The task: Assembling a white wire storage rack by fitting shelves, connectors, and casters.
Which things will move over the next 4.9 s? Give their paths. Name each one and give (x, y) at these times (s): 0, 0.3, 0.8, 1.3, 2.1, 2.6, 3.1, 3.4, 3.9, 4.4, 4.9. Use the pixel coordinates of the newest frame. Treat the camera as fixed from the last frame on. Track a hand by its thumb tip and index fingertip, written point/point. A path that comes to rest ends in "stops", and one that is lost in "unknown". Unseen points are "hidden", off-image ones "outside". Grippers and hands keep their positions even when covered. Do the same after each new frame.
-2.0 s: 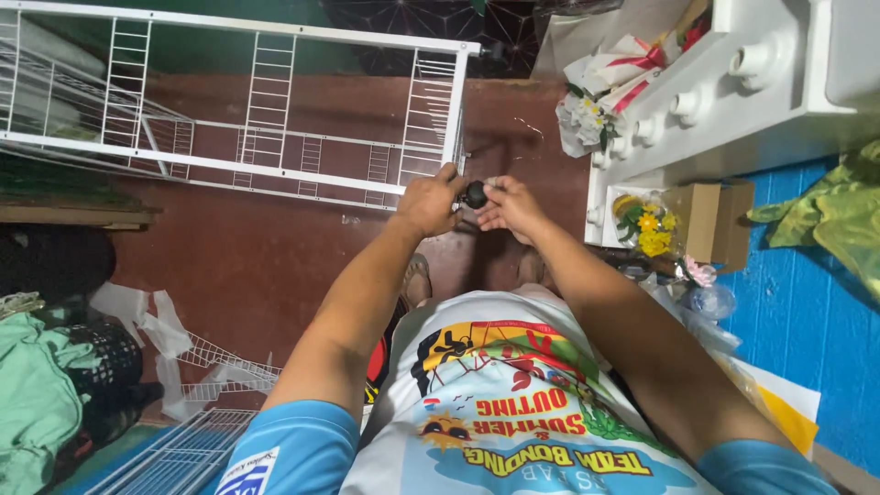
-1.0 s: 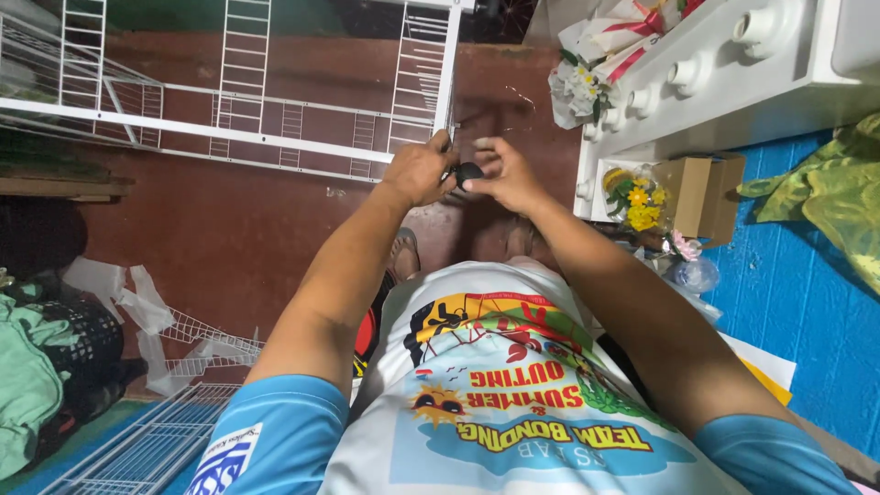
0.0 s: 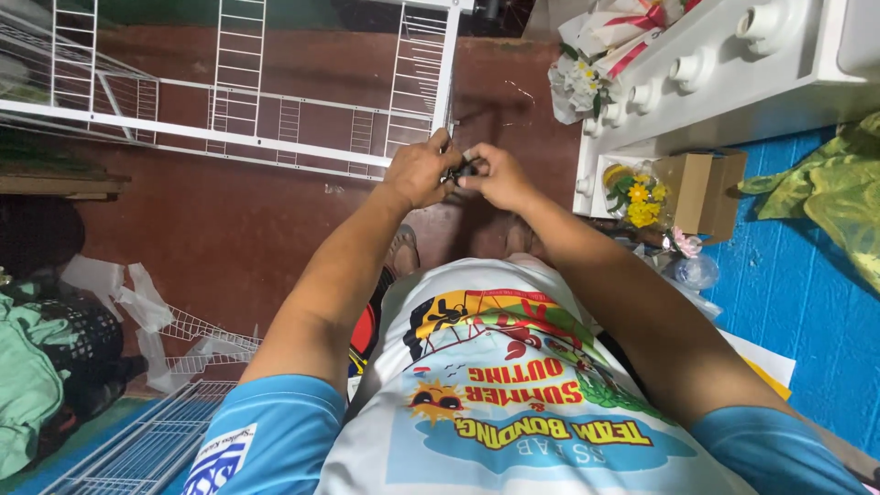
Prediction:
black caster wheel: (465, 170) (468, 172) (474, 185) (474, 187) (475, 186) (469, 178) (478, 179) (470, 176) (468, 174) (473, 169) (466, 152)
white wire rack frame: (231, 83) (235, 91) (246, 94) (244, 92) (247, 104) (248, 104) (246, 108) (245, 109) (245, 103) (258, 85) (254, 82)
left hand: (450, 190)/(457, 163) (449, 188)/(450, 158) (447, 181)/(451, 162) (446, 181)/(450, 163) (448, 179)/(452, 159) (448, 178)/(453, 159) (446, 178)/(452, 159) (458, 183)/(465, 160) (453, 174)/(457, 163) (450, 172)/(457, 151) (452, 164)/(451, 144)
right hand: (462, 180)/(463, 159) (455, 185)/(460, 167) (466, 175)/(467, 169) (464, 174)/(467, 171) (465, 168)/(465, 174) (466, 178)/(471, 172) (467, 164)/(467, 169) (471, 175)/(470, 156) (467, 184)/(468, 165) (456, 179)/(467, 153) (465, 145)/(475, 133)

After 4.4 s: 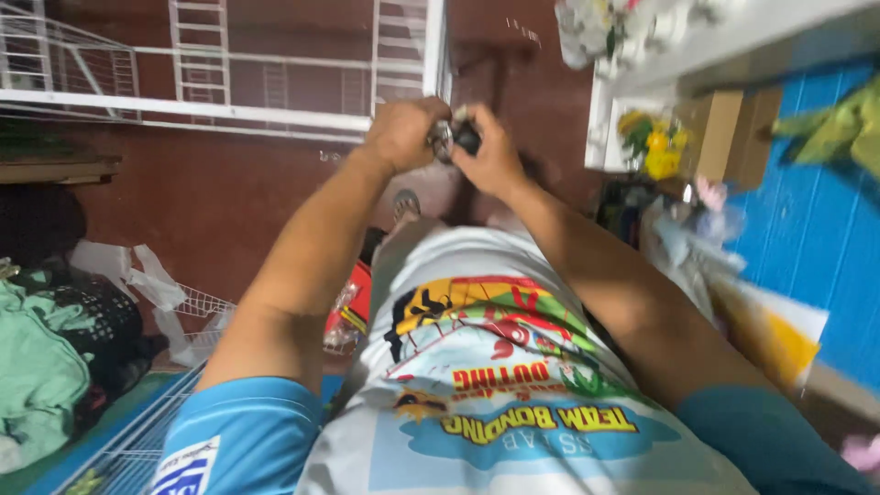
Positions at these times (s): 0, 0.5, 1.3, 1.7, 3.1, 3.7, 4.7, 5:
black caster wheel: (465, 138) (457, 119) (462, 101) (460, 105) (451, 122) (453, 123) (489, 103) (498, 104)
white wire rack frame: (213, 62) (203, 60) (185, 63) (191, 57) (192, 49) (189, 44) (203, 58) (210, 54)
left hand: (439, 144)/(445, 119) (441, 135)/(437, 112) (444, 128)/(440, 101) (442, 128)/(439, 108) (434, 127)/(434, 103) (425, 123)/(435, 103) (451, 122)/(483, 73) (463, 123)/(496, 67)
right hand: (448, 150)/(457, 120) (454, 111)/(466, 96) (460, 101)/(469, 86) (465, 101)/(470, 87) (453, 103)/(454, 102) (436, 144)/(453, 97) (464, 116)/(497, 81) (475, 116)/(509, 92)

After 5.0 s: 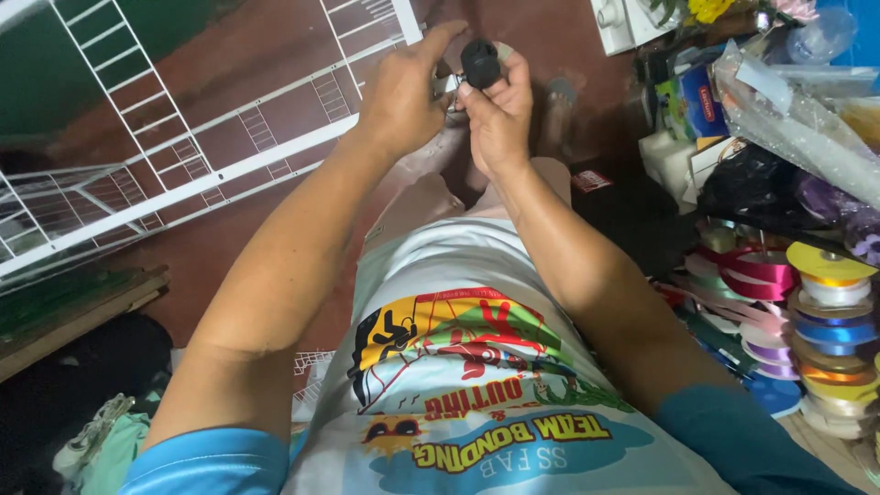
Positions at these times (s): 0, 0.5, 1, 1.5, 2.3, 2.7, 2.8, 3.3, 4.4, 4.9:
black caster wheel: (480, 63) (477, 56) (478, 65) (478, 62) (469, 63) (442, 71) (444, 73) (463, 179) stops
white wire rack frame: (179, 131) (182, 130) (185, 134) (179, 137) (184, 128) (178, 138) (176, 137) (177, 385) stops
left hand: (451, 100)/(462, 23) (450, 94)/(462, 22) (456, 99)/(460, 20) (456, 96)/(469, 23) (461, 99)/(448, 74) (436, 104)/(420, 85) (434, 111)/(421, 89) (373, 119)/(375, 123) (247, 339)/(256, 334) (213, 360)/(220, 352)
right hand: (463, 88)/(491, 46) (469, 79)/(492, 56) (465, 93)/(487, 30) (466, 86)/(491, 38) (465, 86)/(474, 36) (439, 91)/(447, 51) (438, 92)/(447, 58) (418, 118)/(421, 90) (264, 353)/(259, 341) (220, 362)/(224, 361)

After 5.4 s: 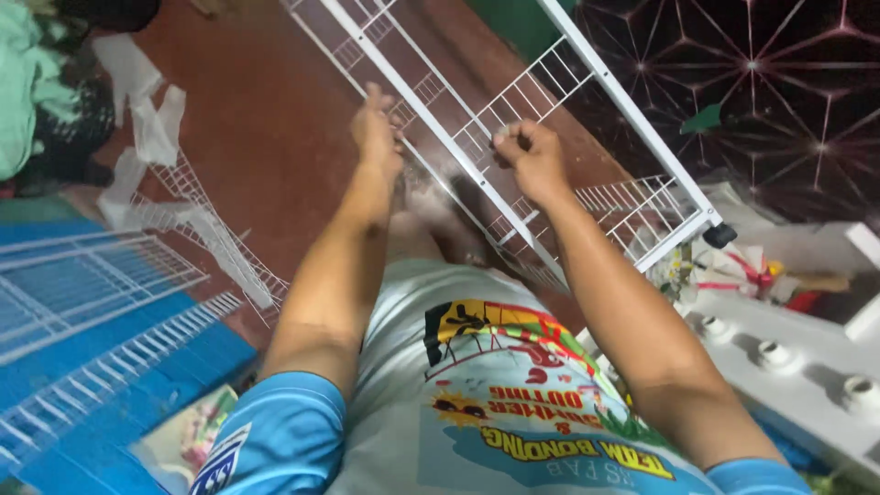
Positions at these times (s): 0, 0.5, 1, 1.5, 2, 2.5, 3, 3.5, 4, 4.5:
black caster wheel: (674, 302) (674, 302) (674, 302) (674, 302) (674, 302) (674, 302) (589, 284) stops
white wire rack frame: (529, 124) (529, 124) (481, 64) (525, 51) (525, 51) (525, 51) (536, 78) (541, 75) (528, 84) (531, 104)
small metal wrench: hidden hidden hidden (562, 106) (584, 143) (597, 284) hidden hidden hidden hidden
left hand: (378, 91)/(394, 104) (525, 3)/(520, 13) (576, 33)/(571, 35) (578, 89)/(590, 79) (600, 126)/(612, 124) (604, 281)/(607, 282) (592, 299)/(608, 293) (590, 300)/(615, 290) (594, 300)/(613, 288) (599, 305)/(606, 293)
right hand: (498, 140)/(498, 143) (519, 101)/(524, 98) (536, 126)/(543, 127) (568, 116)/(565, 124) (591, 167)/(586, 174) (572, 302)/(572, 304) (597, 300)/(607, 299) (595, 289)/(601, 294) (597, 285)/(598, 288) (619, 295)/(616, 289)

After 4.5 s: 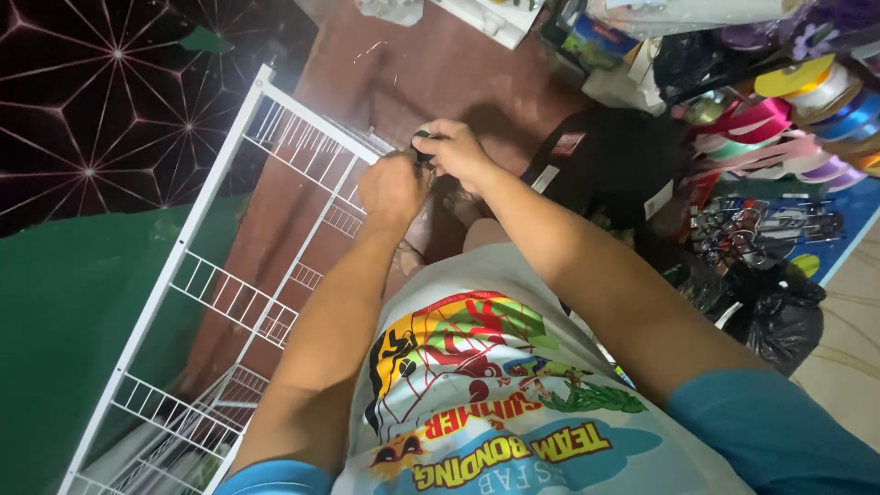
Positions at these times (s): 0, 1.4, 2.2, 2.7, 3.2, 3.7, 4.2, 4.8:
black caster wheel: (424, 143) (423, 154) (426, 163) (418, 163) (416, 161) (411, 152) (412, 141) (411, 137)
white wire rack frame: (234, 296) (233, 310) (230, 314) (232, 315) (233, 318) (219, 325) (222, 318) (225, 315)
left hand: (425, 171)/(411, 163) (421, 174)/(404, 161) (406, 166)/(403, 164) (415, 179)/(405, 164) (420, 173)/(404, 171) (396, 164)/(392, 163) (408, 175)/(398, 161) (412, 176)/(402, 166)
right hand: (415, 140)/(415, 133) (411, 138)/(414, 144) (415, 153)/(406, 150) (403, 147)/(410, 157) (402, 146)/(403, 134) (416, 158)/(399, 137) (411, 165)/(400, 124) (412, 152)/(409, 118)

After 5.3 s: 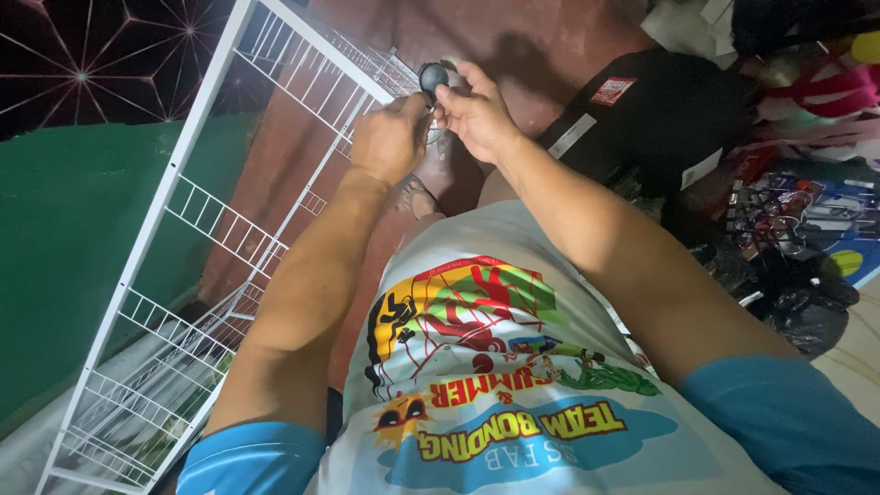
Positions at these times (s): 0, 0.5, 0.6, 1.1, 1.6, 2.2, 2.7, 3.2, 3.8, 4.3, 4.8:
black caster wheel: (435, 80) (432, 75) (433, 76) (435, 79) (431, 81) (436, 88) (433, 75) (442, 75) (482, 106) (492, 158) (492, 158)
white wire rack frame: (217, 241) (216, 237) (217, 238) (206, 239) (199, 232) (214, 238) (227, 222) (239, 222) (277, 258) stops
small metal wrench: hidden hidden hidden hidden hidden (432, 120) (428, 112) (426, 106) (418, 122) (374, 158) (380, 156)
left hand: (427, 118)/(422, 107) (421, 114)/(420, 97) (421, 117)/(421, 97) (427, 120)/(424, 104) (429, 120)/(422, 102) (440, 123)/(426, 106) (440, 113)/(424, 104) (442, 113)/(423, 92) (435, 110)/(419, 108) (391, 142)/(385, 145) (396, 141)/(392, 146)
right hand: (439, 89)/(442, 67) (442, 82)/(440, 70) (441, 79)/(438, 75) (442, 74)/(444, 87) (444, 75)/(447, 84) (441, 90)/(434, 79) (438, 79)/(431, 69) (442, 91)/(434, 77) (464, 82)/(459, 70) (504, 79)/(509, 95) (500, 88)/(516, 106)

